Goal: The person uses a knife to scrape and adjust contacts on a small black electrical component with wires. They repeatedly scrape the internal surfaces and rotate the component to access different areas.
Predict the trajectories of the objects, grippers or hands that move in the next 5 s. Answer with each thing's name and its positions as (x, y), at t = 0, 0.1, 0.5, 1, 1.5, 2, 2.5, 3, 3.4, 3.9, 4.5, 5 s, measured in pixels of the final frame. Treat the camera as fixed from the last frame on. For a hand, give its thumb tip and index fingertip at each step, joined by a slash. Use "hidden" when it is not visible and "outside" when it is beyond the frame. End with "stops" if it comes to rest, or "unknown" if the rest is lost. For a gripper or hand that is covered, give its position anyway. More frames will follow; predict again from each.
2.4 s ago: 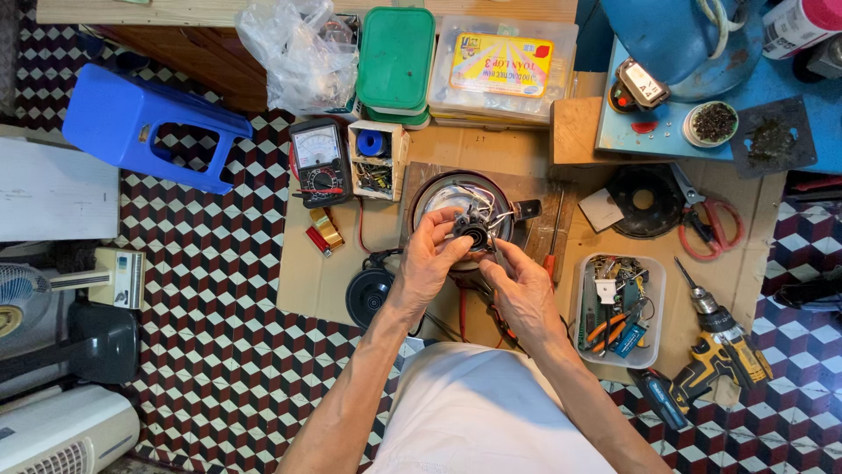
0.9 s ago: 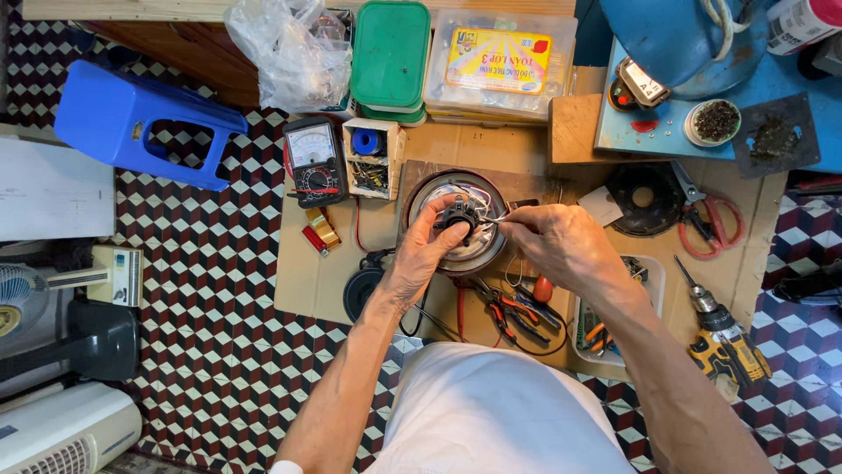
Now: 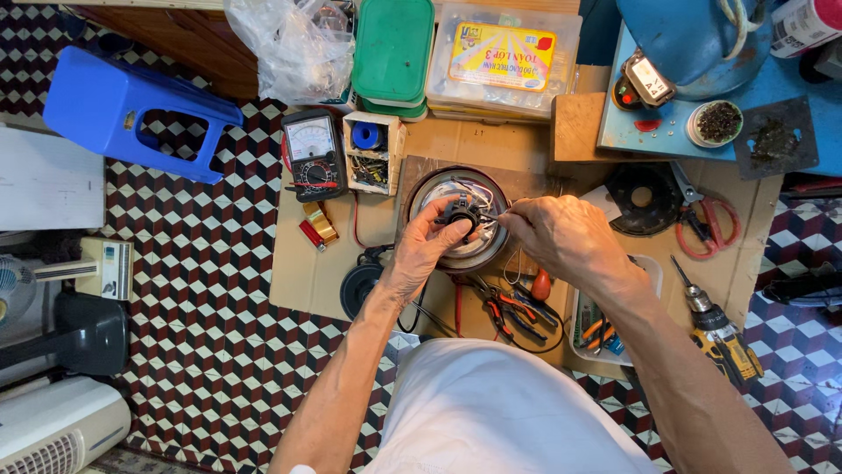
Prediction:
small black electrical component with wires: (460, 217) (461, 217) (459, 216) (461, 221) (456, 219) (454, 217) (448, 212) (460, 231) (461, 232) (455, 238) (467, 233) (473, 232)
thin dark metal file: (504, 220) (504, 219) (502, 218) (500, 225) (483, 228) (512, 246) (542, 265) (542, 251) hidden hidden hidden hidden
left hand: (463, 224)/(467, 200) (464, 224)/(467, 200) (462, 222)/(469, 203) (467, 230)/(469, 205) (463, 228)/(468, 208) (463, 225)/(465, 205) (450, 216)/(458, 199) (439, 229)/(457, 209) (442, 234)/(460, 214) (440, 239)/(471, 217) (451, 238)/(477, 218) (454, 239)/(474, 219)
right hand: (502, 218)/(511, 223) (502, 218)/(515, 223) (503, 220)/(510, 221) (497, 233)/(499, 235) (482, 240)/(495, 252) (478, 249)/(487, 261) (528, 253)/(523, 256) (542, 261)/(551, 258) (463, 261)/(488, 218) (452, 258)/(460, 224) (466, 257)/(467, 222) (473, 255)/(481, 217)

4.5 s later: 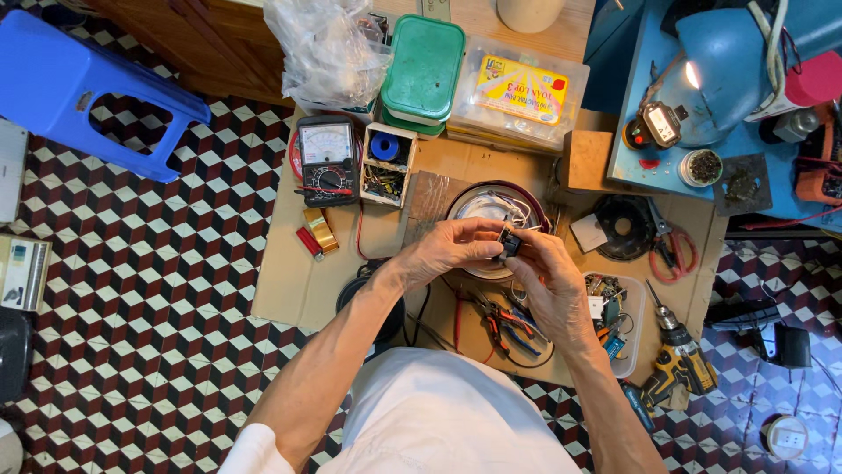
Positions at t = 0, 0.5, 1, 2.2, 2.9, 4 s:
small black electrical component with wires: (509, 244) (512, 243) (515, 246) (520, 241) (484, 242) (477, 232)
left hand: (496, 247)/(512, 230) (499, 249)/(508, 231) (505, 253)/(513, 235) (505, 237)/(512, 227) (465, 240)/(473, 233) (461, 225)/(472, 220)
right hand: (510, 266)/(514, 232) (511, 265)/(520, 229) (516, 270)/(522, 235) (653, 364)/(650, 358) (562, 352)/(562, 346) outside

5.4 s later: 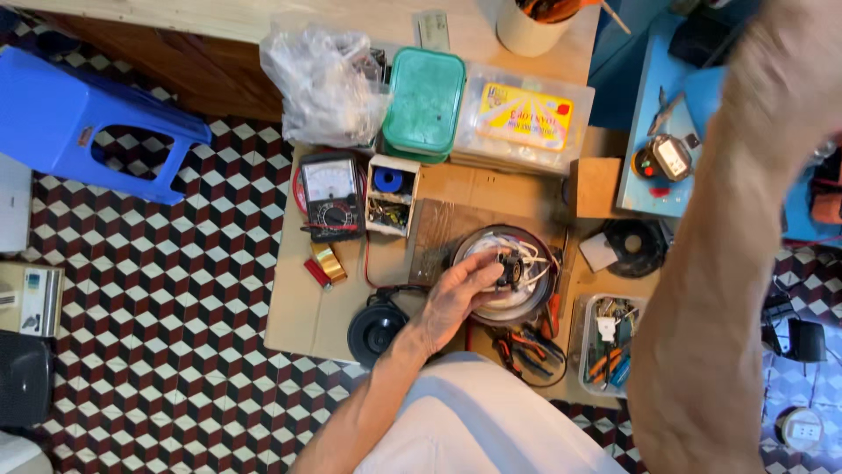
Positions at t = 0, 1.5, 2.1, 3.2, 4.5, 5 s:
small black electrical component with wires: (508, 269) (539, 304) (535, 304) (534, 302) (495, 271) (492, 270)
knife with orange handle: hidden (567, 391) (565, 389) (589, 392) (572, 342) (564, 326)
left hand: (493, 266)/(506, 251) (533, 329)/(524, 290) (534, 331)/(521, 295) (521, 306)/(515, 286) (476, 265)/(490, 273) (477, 275)/(477, 261)
right hand: (839, 13)/outside (572, 436)/(582, 399) (566, 418)/(578, 386) (591, 418)/(596, 389) (570, 357)/(567, 333) (564, 339)/(557, 320)

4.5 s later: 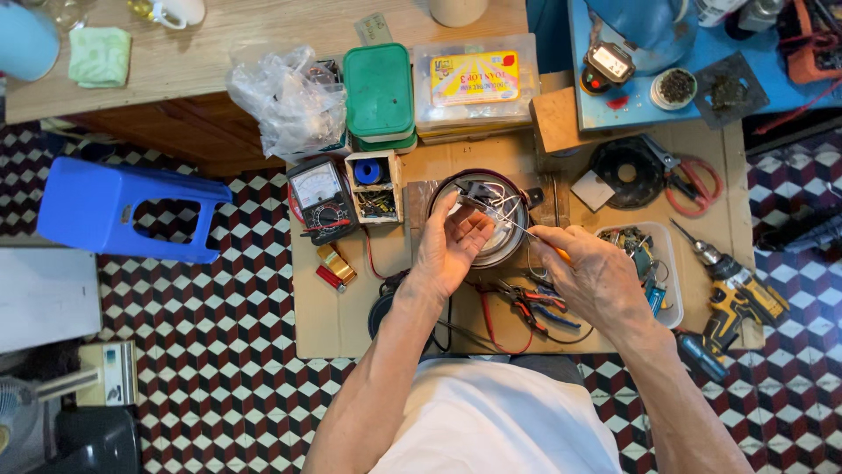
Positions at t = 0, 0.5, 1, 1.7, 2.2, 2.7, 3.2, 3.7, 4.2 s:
knife with orange handle: (539, 238) (534, 228) (533, 221) (535, 217) (546, 221) (553, 221) (554, 222) (554, 223) (566, 233)
left hand: (450, 196)/(469, 205) (448, 202)/(453, 194) (450, 204)/(448, 189) (443, 201)/(453, 197) (445, 201)/(460, 197) (446, 204)/(461, 198) (449, 203)/(457, 195) (460, 206)/(455, 189) (472, 216)/(451, 191)
right hand: (538, 251)/(536, 233) (534, 239)/(527, 225) (534, 230)/(528, 216) (542, 230)/(534, 213) (552, 234)/(547, 216) (561, 235)/(554, 216) (563, 234)/(556, 217) (565, 236)/(558, 217) (583, 248)/(572, 230)

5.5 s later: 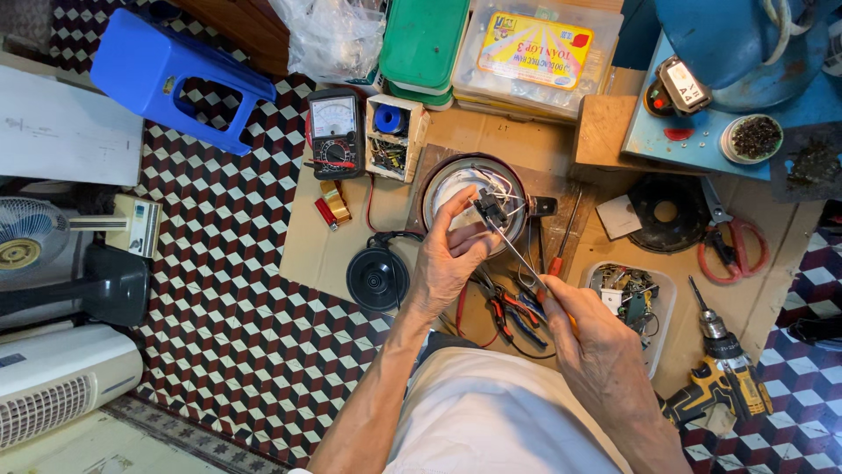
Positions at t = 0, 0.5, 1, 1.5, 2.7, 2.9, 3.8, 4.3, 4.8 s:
knife with orange handle: (539, 282) (519, 275) (521, 278) (523, 272) (520, 274) (524, 274) (529, 271) (508, 301) (503, 298)
left hand: (491, 243)/(473, 191) (487, 244)/(473, 199) (491, 243)/(482, 203) (487, 241)/(478, 203) (493, 239)/(483, 207) (495, 240)/(483, 208) (461, 202)/(475, 199) (457, 201)/(472, 197) (453, 205)/(469, 199)
right hand: (550, 310)/(546, 278) (526, 300)/(525, 268) (523, 306)/(527, 272) (531, 303)/(530, 272) (522, 296)/(527, 269) (520, 294)/(525, 269) (527, 292)/(529, 263) (519, 301)/(502, 271) (513, 295)/(497, 263)

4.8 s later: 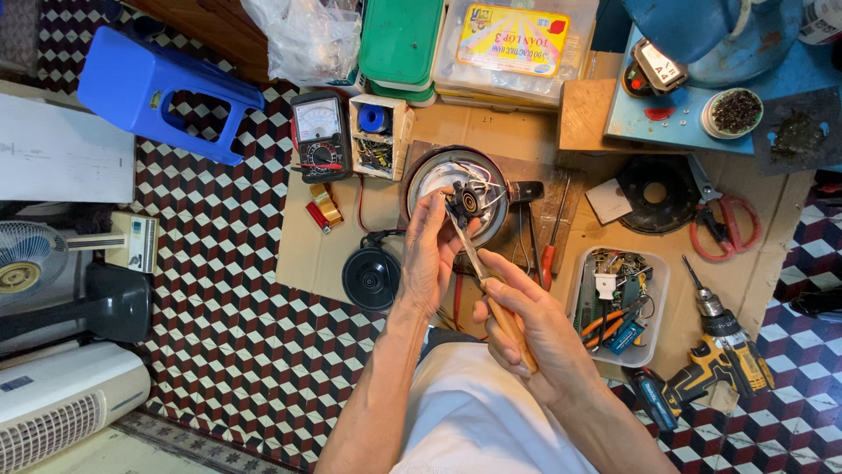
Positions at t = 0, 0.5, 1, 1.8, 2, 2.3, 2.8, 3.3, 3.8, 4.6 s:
small black electrical component with wires: (464, 203) (469, 205) (469, 208) (467, 213) (469, 213) (472, 207) (466, 203) (468, 201) (465, 211) (471, 221)
knife with orange handle: (488, 287) (491, 284) (499, 279) (529, 239) (499, 209) (503, 205) (489, 200) (490, 196) (487, 202) (489, 255)
left hand: (435, 199)/(451, 193) (440, 199)/(455, 198) (443, 201)/(453, 198) (446, 204)/(462, 201) (448, 206)/(465, 201) (469, 230)/(465, 192) (460, 226)/(463, 193) (460, 227)/(461, 199) (457, 228)/(460, 200) (467, 242)/(463, 208)
right hand: (497, 283)/(482, 254) (494, 283)/(483, 252) (509, 273)/(483, 246) (511, 258)/(510, 250) (473, 231)/(483, 208) (482, 216)/(481, 205) (470, 213)/(469, 207) (472, 212)/(473, 218) (468, 219)/(465, 216) (484, 250)/(494, 213)

